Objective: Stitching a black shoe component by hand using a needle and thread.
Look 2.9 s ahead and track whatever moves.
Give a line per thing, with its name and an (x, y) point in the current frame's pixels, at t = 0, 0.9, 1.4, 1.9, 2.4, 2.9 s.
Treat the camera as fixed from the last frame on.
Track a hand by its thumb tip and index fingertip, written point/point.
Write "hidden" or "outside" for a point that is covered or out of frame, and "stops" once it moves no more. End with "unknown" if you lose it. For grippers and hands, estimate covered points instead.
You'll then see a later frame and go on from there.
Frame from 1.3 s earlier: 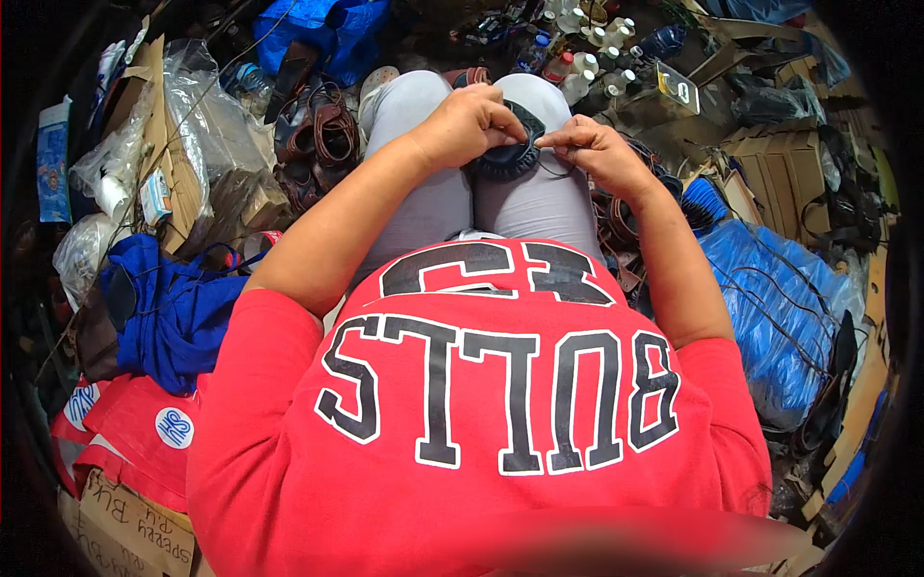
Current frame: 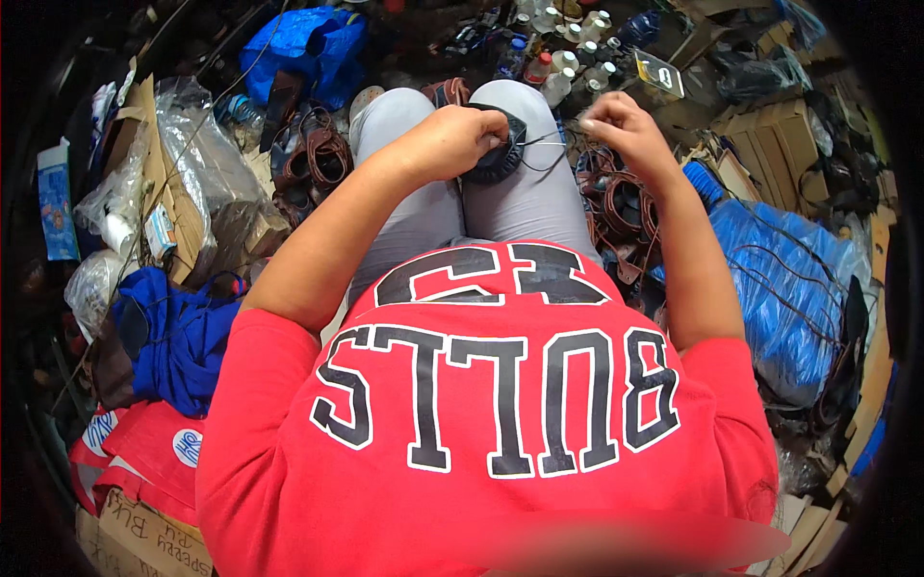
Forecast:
black and brown leather shoe upper: (497, 147) (479, 137) (479, 137) (481, 137) (476, 138) (484, 150)
black thread with needles: (550, 143) (540, 130) (532, 140) (525, 146) (538, 142) (522, 140)
left hand: (494, 143)/(498, 137) (322, 80)/(328, 90) (118, 173)/(116, 165) (437, 167)/(446, 140) (419, 121)/(427, 95) (505, 140)/(500, 133)
right hand: (585, 135)/(584, 130) (640, 89)/(626, 95) (726, 175)/(723, 163) (553, 165)/(541, 154) (582, 130)/(569, 115) (539, 146)/(530, 138)

